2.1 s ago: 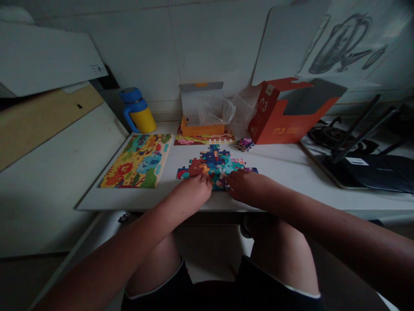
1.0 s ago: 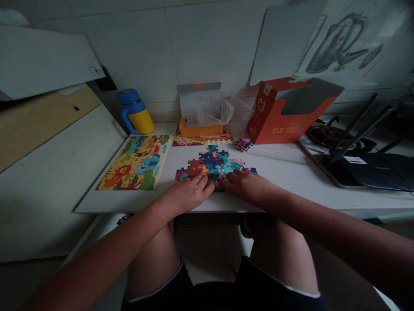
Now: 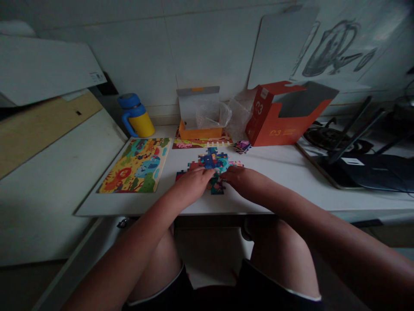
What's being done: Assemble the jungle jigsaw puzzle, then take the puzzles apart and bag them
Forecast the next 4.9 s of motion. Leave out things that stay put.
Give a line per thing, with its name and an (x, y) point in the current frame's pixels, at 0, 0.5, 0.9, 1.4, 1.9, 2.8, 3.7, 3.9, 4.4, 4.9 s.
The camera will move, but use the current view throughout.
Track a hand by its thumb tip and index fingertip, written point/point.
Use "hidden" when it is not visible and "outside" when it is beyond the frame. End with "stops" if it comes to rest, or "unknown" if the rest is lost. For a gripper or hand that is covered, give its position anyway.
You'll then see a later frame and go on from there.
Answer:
stack of teal and purple puzzle pieces: hidden hidden hidden (222, 178) (222, 165) (213, 167) (214, 167) (214, 167) (213, 166) (213, 173)
left hand: (206, 179)/(214, 175) (202, 182)/(214, 176) (207, 182)/(214, 177) (205, 180)/(211, 181) (206, 175)/(211, 177) (199, 173)/(205, 170) (206, 173)/(208, 168) (206, 174)/(208, 168) (209, 170)/(210, 160) (205, 164)/(209, 161)
right hand: (229, 181)/(220, 180) (218, 193)/(219, 187) (220, 190)/(220, 189) (224, 180)/(227, 183) (220, 165)/(219, 166) (217, 169)/(219, 166) (218, 172)/(218, 166) (218, 173)/(218, 163) (221, 172)/(217, 167) (212, 177)/(208, 167)

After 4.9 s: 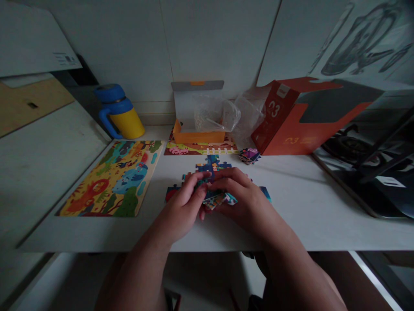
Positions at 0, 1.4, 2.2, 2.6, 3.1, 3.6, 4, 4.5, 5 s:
stack of teal and purple puzzle pieces: (217, 199) (281, 175) stops
stack of blue and green puzzle pieces: hidden hidden (263, 192) (260, 192) (263, 189) (263, 190) (260, 190) (267, 187) (252, 193)
pink and blue puzzle pieces: hidden hidden (174, 192) (175, 193) (174, 187) (188, 191) (187, 191) (181, 192) (188, 198)
left hand: (206, 184)/(211, 177) (207, 190)/(211, 187) (174, 190)/(162, 196) (180, 194)/(165, 196) (173, 187)/(169, 184) (189, 189)/(186, 182) (187, 190)/(186, 185) (180, 192)/(177, 188) (194, 198)/(180, 195)
right hand: (214, 202)/(210, 188) (284, 171)/(289, 174) (260, 189)/(276, 198) (256, 194)/(272, 201) (259, 189)/(268, 182) (257, 193)/(263, 186) (252, 193)/(262, 188) (259, 188)/(265, 185) (246, 194)/(260, 197)

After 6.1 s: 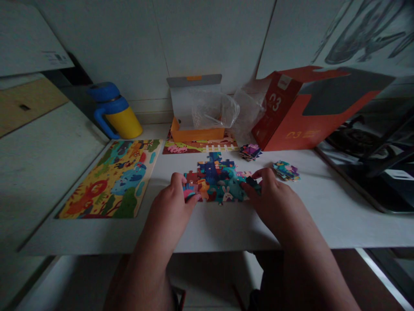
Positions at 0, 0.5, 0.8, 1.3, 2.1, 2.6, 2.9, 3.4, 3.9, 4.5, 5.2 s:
stack of blue and green puzzle pieces: (253, 184) (254, 184) (237, 187) (216, 216) (241, 174) (222, 185) (221, 184) (267, 172) (286, 193) (291, 188) (291, 188)
left hand: (195, 196)/(187, 184) (192, 191)/(190, 183) (193, 192)/(190, 183) (188, 187)/(186, 180) (197, 185)/(196, 180) (214, 191)/(218, 174) (214, 192)/(215, 173) (197, 185)/(198, 176) (211, 204)/(208, 182) (202, 200)/(208, 186) (200, 198)/(210, 189)
right hand: (247, 185)/(254, 179) (251, 183)/(253, 180) (234, 186)/(227, 179) (219, 203)/(204, 201) (242, 171)/(239, 165) (224, 181)/(224, 177) (222, 180)/(222, 178) (266, 167)/(271, 165) (283, 185)/(290, 185) (243, 201)/(234, 189) (245, 196)/(233, 191)

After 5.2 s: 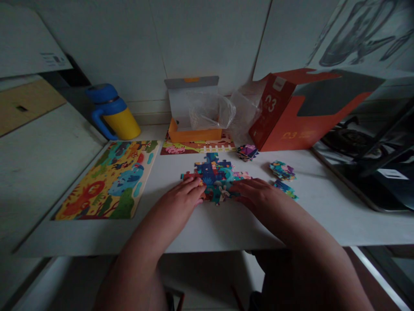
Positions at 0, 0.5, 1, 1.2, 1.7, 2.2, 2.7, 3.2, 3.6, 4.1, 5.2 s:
blue and teal animal jigsaw puzzle: (215, 177) (215, 177) (215, 177) (215, 177) (213, 176) (213, 186) (213, 196) stops
stack of orange and teal puzzle pieces: hidden (233, 178) (254, 163) (253, 167) (240, 178) (243, 186) (243, 193) (242, 194) (243, 193) (241, 195) (228, 193)
orange puzzle piece: hidden (203, 183) (167, 173) (170, 168) (183, 171) (180, 175) (177, 180) (179, 184) (179, 176) (184, 187) (188, 195)
left hand: (198, 198)/(207, 189) (193, 192)/(205, 180) (160, 178)/(168, 162) (162, 181)/(177, 175) (190, 190)/(190, 174) (185, 196)/(186, 180) (184, 208)/(180, 196) (185, 209)/(186, 192) (184, 209)/(182, 196) (183, 210)/(188, 199) (185, 211)/(195, 201)
right hand: (242, 195)/(230, 191) (242, 186)/(231, 177) (258, 171)/(254, 167) (258, 171)/(251, 166) (244, 183)/(238, 176) (245, 193)/(239, 184) (246, 203)/(238, 188) (247, 205)/(237, 188) (247, 203)/(236, 187) (245, 203)/(233, 191) (236, 194)/(228, 194)

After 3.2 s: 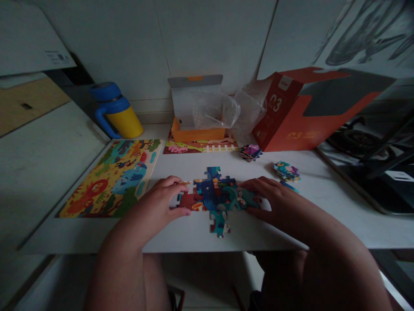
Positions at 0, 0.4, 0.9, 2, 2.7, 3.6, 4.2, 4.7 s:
stack of orange and teal puzzle pieces: (246, 194) (246, 194) (244, 195) (232, 193) (212, 201) (214, 213) (214, 213) (209, 208)
orange puzzle piece: (182, 183) (182, 175) (187, 186) (191, 194) (190, 184) hidden hidden hidden
left hand: (188, 209)/(189, 191) (187, 208)/(185, 195) (186, 209)/(191, 199) (188, 210)/(198, 200) (183, 199)/(193, 189) (198, 205)/(210, 197) (197, 207)/(208, 201) (195, 207)/(208, 200)
right hand: (250, 205)/(241, 188) (251, 203)/(239, 187) (248, 203)/(236, 191) (240, 195)/(232, 194) (222, 203)/(210, 199) (224, 235)/(213, 218) (227, 229)/(213, 216) (227, 220)/(213, 210)

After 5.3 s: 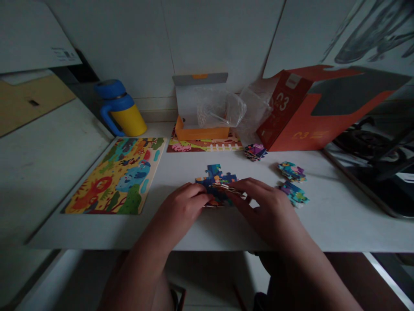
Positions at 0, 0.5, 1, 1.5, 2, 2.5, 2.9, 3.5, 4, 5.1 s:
blue and teal animal jigsaw puzzle: (215, 176) (215, 176) (215, 176) (215, 176) (220, 185) (213, 181) (214, 178) (214, 178) (211, 175) (216, 180)
stack of orange and teal puzzle pieces: (221, 192) (207, 196) (258, 172) (252, 178) (246, 180) (239, 183) (244, 180) (247, 178) (232, 182) (256, 176)
left hand: (200, 202)/(212, 202) (200, 199)/(202, 184) (203, 211)/(203, 193) (203, 206)/(205, 198) (195, 198)/(205, 188) (214, 209)/(227, 199) (221, 206)/(224, 192) (221, 200)/(223, 200) (214, 195)/(222, 195) (215, 194)/(218, 182)
right hand: (234, 195)/(226, 191) (216, 206)/(208, 195) (255, 177)/(264, 183) (248, 181)/(260, 190) (245, 184)/(255, 190) (238, 188)/(249, 194) (243, 186)/(255, 193) (245, 184)/(258, 191) (241, 186)/(236, 183) (250, 182)/(254, 169)

